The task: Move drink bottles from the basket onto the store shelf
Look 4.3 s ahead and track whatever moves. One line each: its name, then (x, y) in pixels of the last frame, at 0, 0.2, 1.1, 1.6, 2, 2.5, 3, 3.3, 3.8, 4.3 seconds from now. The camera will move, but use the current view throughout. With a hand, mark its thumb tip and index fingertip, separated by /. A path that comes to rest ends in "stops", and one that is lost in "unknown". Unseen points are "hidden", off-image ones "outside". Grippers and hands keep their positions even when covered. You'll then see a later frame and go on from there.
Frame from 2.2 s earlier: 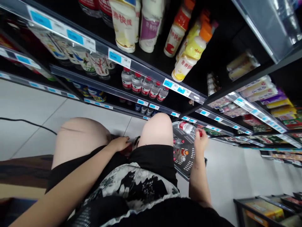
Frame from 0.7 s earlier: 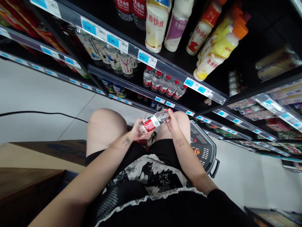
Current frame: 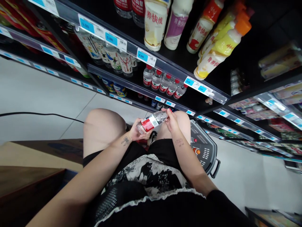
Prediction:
clear water bottle with red cap and label: (153, 122) (154, 123) (155, 121) (146, 124) (94, 17) outside outside outside outside outside
left hand: (145, 118)/(146, 133) (147, 121)/(154, 129) (156, 129)/(155, 123) (151, 131)/(149, 127) (132, 44)/(120, 38) (121, 9)/outside (109, 7)/outside (109, 8)/outside (105, 8)/outside (112, 59)/(88, 42)
right hand: (167, 109)/(162, 110) (169, 107)/(162, 109) (158, 110)/(158, 113) (152, 112)/(148, 112) (140, 112)/(136, 117) (135, 114)/(131, 121) (136, 107)/(128, 117) (131, 109)/(126, 119) (128, 112)/(126, 122) (125, 132)/(128, 129)

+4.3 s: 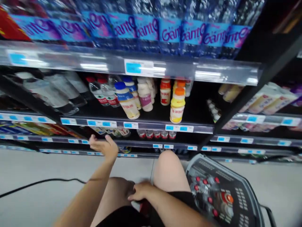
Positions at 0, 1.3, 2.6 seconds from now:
left hand: (109, 138)/(93, 135) (125, 181)/(120, 177) (115, 188)/(110, 183)
right hand: (127, 202)/(132, 196) (143, 214)/(145, 199) (140, 212)/(141, 201)

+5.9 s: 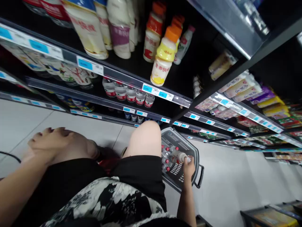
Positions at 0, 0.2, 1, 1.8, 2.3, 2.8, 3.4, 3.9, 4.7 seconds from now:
white milk drink bottle with white cap: (181, 157) (180, 150) (94, 142) (90, 140) (106, 137) (95, 149) (102, 140) stops
left hand: (73, 132)/(65, 131) (81, 135)/(80, 134) (108, 136)/(120, 138) (109, 135)/(122, 139) (113, 143)/(120, 133) (116, 162)/(126, 153) (123, 153)/(123, 146) stops
right hand: (186, 157)/(187, 157) (190, 149)/(192, 149) (127, 120)/(124, 121) (117, 129)/(120, 121) (121, 125)/(130, 118) (123, 123)/(117, 128) (129, 118)/(120, 127) (132, 117)/(120, 128) (132, 117)/(120, 128)

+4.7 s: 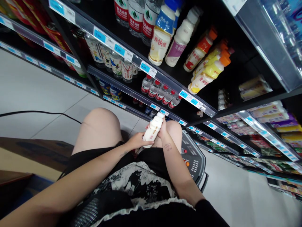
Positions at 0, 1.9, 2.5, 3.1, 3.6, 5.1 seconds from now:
white milk drink bottle with white cap: (153, 129) (148, 122) (154, 120) (188, 65) (176, 53) (174, 53)
left hand: (154, 143)/(151, 138) (141, 122)/(148, 130) (111, 119)/(98, 113) (98, 115)/(95, 113) (95, 115)/(91, 113) (95, 115)/(91, 114)

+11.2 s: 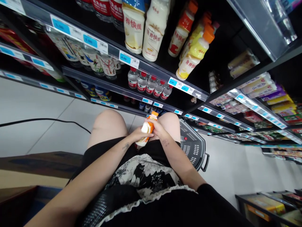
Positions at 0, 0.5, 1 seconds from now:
left hand: (152, 132)/(150, 129) (148, 136)/(152, 135) (151, 135)/(151, 131)
right hand: (145, 119)/(148, 120) (143, 130)/(144, 121) (139, 126)/(147, 119)

